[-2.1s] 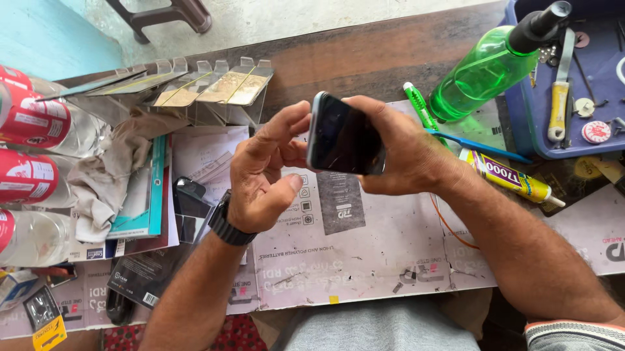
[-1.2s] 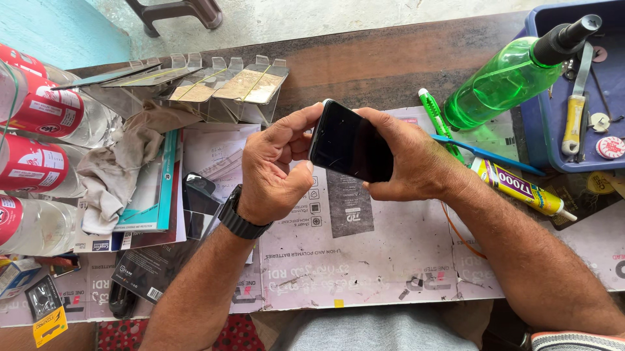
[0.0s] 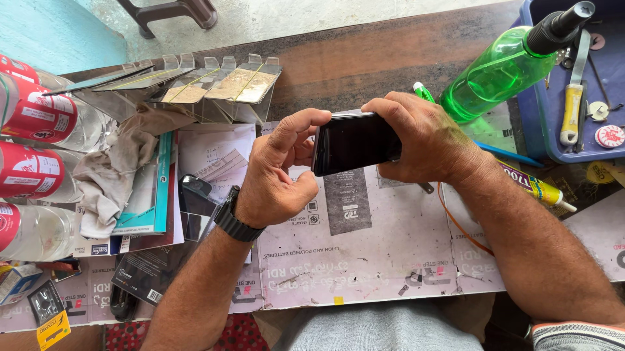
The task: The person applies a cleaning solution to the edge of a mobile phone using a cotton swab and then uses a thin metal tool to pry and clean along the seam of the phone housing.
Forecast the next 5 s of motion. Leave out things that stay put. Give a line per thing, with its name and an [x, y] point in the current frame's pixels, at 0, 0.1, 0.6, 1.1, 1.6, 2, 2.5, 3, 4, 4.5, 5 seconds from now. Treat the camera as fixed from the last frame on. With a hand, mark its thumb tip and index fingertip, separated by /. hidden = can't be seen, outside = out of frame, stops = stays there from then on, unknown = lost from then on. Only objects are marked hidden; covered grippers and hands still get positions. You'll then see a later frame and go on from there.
black smartphone: [356, 142] [357, 143] [358, 147] [354, 156] [363, 133] [361, 124] [360, 121] [381, 120] [378, 133] [374, 140] [376, 137]
left hand: [306, 175]/[326, 115] [306, 174]/[327, 116] [306, 171]/[323, 114] [312, 164]/[328, 129] [309, 151]/[320, 124] [306, 149]/[317, 123] [306, 149]/[320, 129] [327, 165]/[342, 149] [331, 182]/[358, 155] [341, 196]/[364, 150] [330, 189]/[362, 145]
right hand: [381, 158]/[367, 108] [381, 158]/[367, 108] [383, 160]/[364, 111] [380, 156]/[358, 114] [368, 134]/[395, 78] [363, 152]/[402, 54] [361, 148]/[405, 50] [389, 118]/[412, 83] [376, 137]/[396, 91] [376, 144]/[389, 94] [375, 140]/[390, 93]

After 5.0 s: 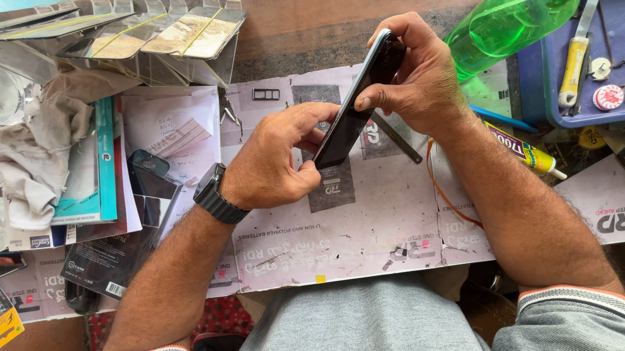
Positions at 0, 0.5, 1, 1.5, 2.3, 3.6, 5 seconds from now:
black smartphone: [359, 100] [355, 114] [350, 123] [345, 134] [339, 142] [343, 140] [347, 139]
left hand: [308, 162]/[343, 110] [317, 162]/[342, 102] [315, 165]/[336, 83] [313, 162]/[331, 82] [309, 157]/[321, 66] [317, 140]/[323, 81] [327, 153]/[324, 69]
right hand: [358, 104]/[376, 45] [352, 117]/[358, 57] [345, 121]/[347, 72] [337, 130]/[340, 83] [332, 136]/[337, 66] [331, 99]/[340, 74] [347, 84]/[337, 73]

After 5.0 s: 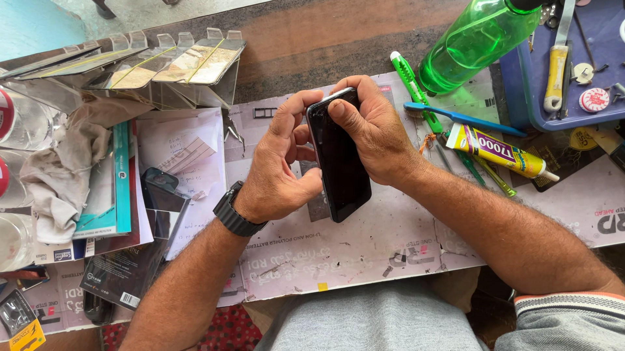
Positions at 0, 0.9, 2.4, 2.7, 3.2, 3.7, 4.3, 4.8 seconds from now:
black smartphone: [340, 156] [338, 157] [349, 148] [348, 143] [352, 139] [341, 135] [319, 122] [310, 117]
thin flat metal blade tool: [405, 169] [405, 169] [405, 169] [405, 169] [405, 169] [405, 169] [360, 134] [352, 147]
left hand: [322, 169]/[316, 94] [313, 157]/[314, 104] [325, 185]/[346, 158] [329, 176]/[342, 156] [337, 197]/[349, 149] [322, 190]/[342, 133] [307, 172]/[315, 129] [287, 172]/[316, 117]
right hand: [338, 106]/[330, 96] [328, 114]/[330, 98] [365, 80]/[351, 88] [369, 79]/[357, 83] [378, 79]/[355, 84] [361, 76]/[357, 64] [386, 141]/[371, 109] [373, 141]/[373, 135]

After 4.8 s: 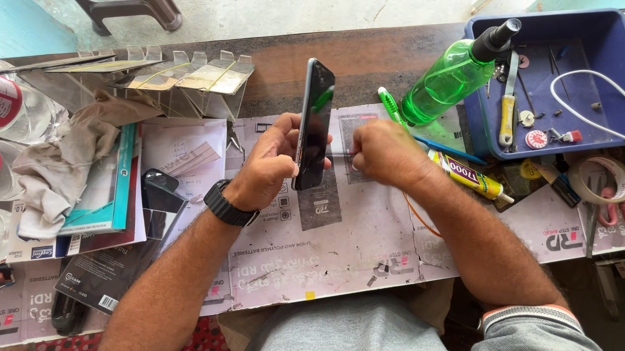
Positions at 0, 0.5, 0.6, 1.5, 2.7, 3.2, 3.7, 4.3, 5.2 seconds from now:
black smartphone: [313, 125] [322, 135] [321, 134] [314, 135] [313, 142] [317, 142] [317, 155] [318, 155] [316, 148]
thin flat metal blade tool: [346, 155] [380, 118] [382, 123] [365, 146] [367, 143] [376, 141] [371, 142] [375, 147] [371, 150]
left hand: [291, 170]/[317, 126] [293, 175]/[327, 134] [292, 173]/[327, 132] [296, 155]/[319, 134] [308, 161]/[315, 144] [322, 155]/[313, 124] [330, 176]/[294, 88] [330, 168]/[290, 91] [335, 165]/[284, 89]
right hand: [360, 156]/[360, 151] [372, 118]/[376, 109] [364, 130]/[367, 125] [355, 149]/[363, 145] [361, 149]/[365, 142] [354, 135]/[346, 126] [347, 143]/[341, 135] [347, 148]/[341, 143] [339, 148]/[338, 146]

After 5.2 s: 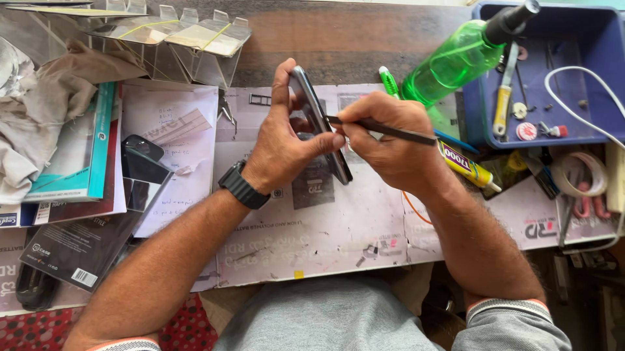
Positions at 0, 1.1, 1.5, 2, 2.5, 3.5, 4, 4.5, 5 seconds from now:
black smartphone: [321, 125] [332, 182] [321, 212] [333, 204] [332, 200] [331, 133] [330, 112] [330, 110] [320, 110]
thin flat metal blade tool: [383, 129] [386, 148] stops
left hand: [342, 143]/[290, 58] [340, 169]/[347, 163] [341, 195]/[344, 188] [315, 198]/[334, 196] [323, 205]/[335, 194] [315, 154]/[324, 133] [320, 151]/[323, 120] [301, 123]/[310, 83] [297, 116]/[300, 73]
right hand: [347, 126]/[347, 123] [380, 198]/[378, 135] [363, 214]/[332, 164] [368, 173]/[363, 173] [366, 162]/[350, 162] [349, 176]/[344, 108] [326, 175]/[347, 81] [332, 168]/[346, 78] [326, 173]/[334, 84]

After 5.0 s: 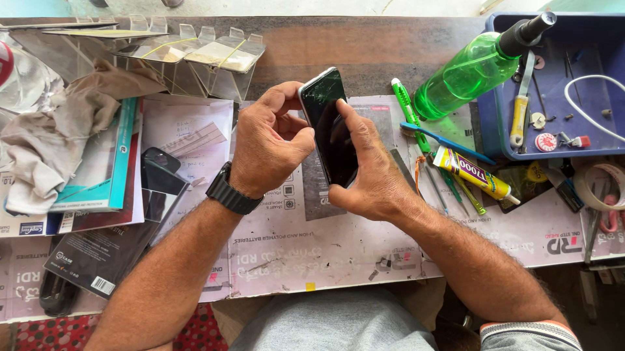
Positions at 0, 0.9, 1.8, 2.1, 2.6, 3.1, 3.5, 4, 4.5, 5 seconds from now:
black smartphone: [331, 127] [334, 142] [335, 148] [335, 148] [336, 145] [334, 147] [334, 148] [327, 149] [333, 159] [332, 163]
left hand: [308, 132]/[312, 90] [308, 130]/[319, 89] [312, 134]/[318, 88] [312, 136]/[319, 89] [312, 138]/[318, 91] [310, 142]/[318, 97] [307, 136]/[316, 98] [334, 168]/[318, 84] [336, 176]/[320, 88] [336, 181]/[320, 87]
right hand: [337, 188]/[345, 101] [341, 197]/[342, 116] [348, 202]/[338, 118] [348, 202]/[340, 119] [344, 199]/[342, 118] [347, 203]/[343, 123] [347, 204]/[343, 123] [343, 202]/[336, 123] [344, 213]/[333, 128] [347, 216]/[331, 128]

